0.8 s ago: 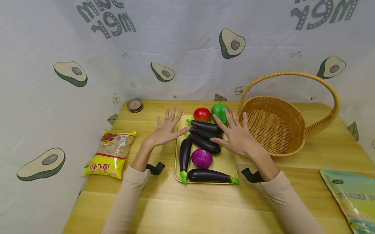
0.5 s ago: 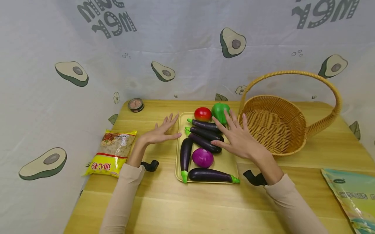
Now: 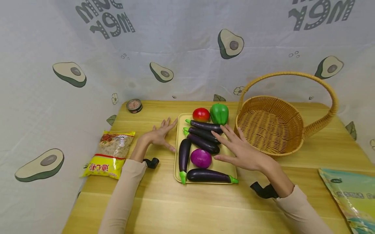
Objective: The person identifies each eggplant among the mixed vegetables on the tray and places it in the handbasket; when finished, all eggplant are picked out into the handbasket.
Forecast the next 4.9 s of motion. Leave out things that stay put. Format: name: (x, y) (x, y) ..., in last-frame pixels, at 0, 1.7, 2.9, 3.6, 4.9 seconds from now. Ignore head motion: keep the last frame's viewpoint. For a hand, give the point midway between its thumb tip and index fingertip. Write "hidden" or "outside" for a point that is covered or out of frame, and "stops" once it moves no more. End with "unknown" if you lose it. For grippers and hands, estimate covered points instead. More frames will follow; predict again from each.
dark purple eggplant: (210, 176) (210, 175) (237, 141) (265, 113) (265, 114)
right hand: (221, 144) (221, 179) (251, 144) (278, 114) (277, 113)

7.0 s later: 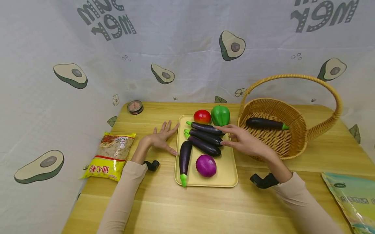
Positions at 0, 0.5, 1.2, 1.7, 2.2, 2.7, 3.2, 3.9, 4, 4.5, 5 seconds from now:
dark purple eggplant: (205, 136) (205, 136) (204, 137) (205, 137) (206, 135) (214, 125) (239, 120) (272, 118) (272, 117) (272, 111) (271, 115)
right hand: (225, 135) (221, 137) (218, 140) (218, 140) (221, 138) (233, 128) (257, 121) (290, 116) (290, 115) (291, 110) (290, 114)

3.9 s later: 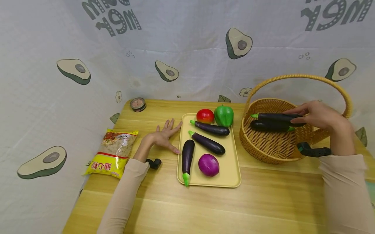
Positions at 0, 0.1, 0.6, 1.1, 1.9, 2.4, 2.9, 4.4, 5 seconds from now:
right hand: (296, 116) (296, 116) (297, 111) (296, 115) (294, 118) (291, 118) (274, 114) (216, 143) (214, 144)

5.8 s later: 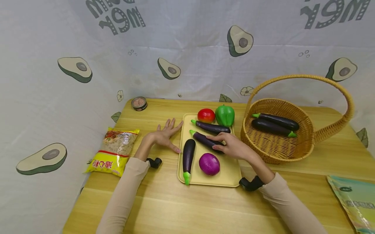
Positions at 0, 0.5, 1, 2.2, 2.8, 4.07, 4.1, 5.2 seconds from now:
dark purple eggplant: (209, 142) (216, 137) (236, 128) (268, 130) (273, 134) (271, 134) stops
right hand: (217, 143) (228, 139) (249, 130) (284, 131) (285, 133) (284, 135) (284, 135) (259, 130)

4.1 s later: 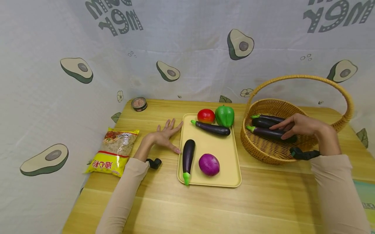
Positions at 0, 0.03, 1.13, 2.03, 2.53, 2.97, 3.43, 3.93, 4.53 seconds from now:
right hand: (284, 135) (284, 135) (259, 129) (219, 129) (217, 130) stops

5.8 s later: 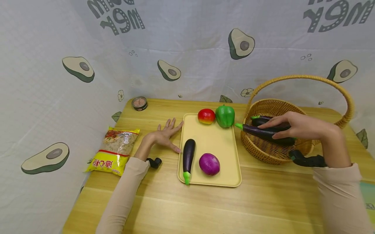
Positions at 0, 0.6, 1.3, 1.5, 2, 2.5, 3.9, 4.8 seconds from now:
dark purple eggplant: (265, 134) (278, 134) (279, 126) (279, 126) (279, 127) (275, 132) (273, 143) hidden
right hand: (272, 133) (288, 134) (290, 127) (289, 127) (288, 128) (282, 130) (278, 140) (226, 137)

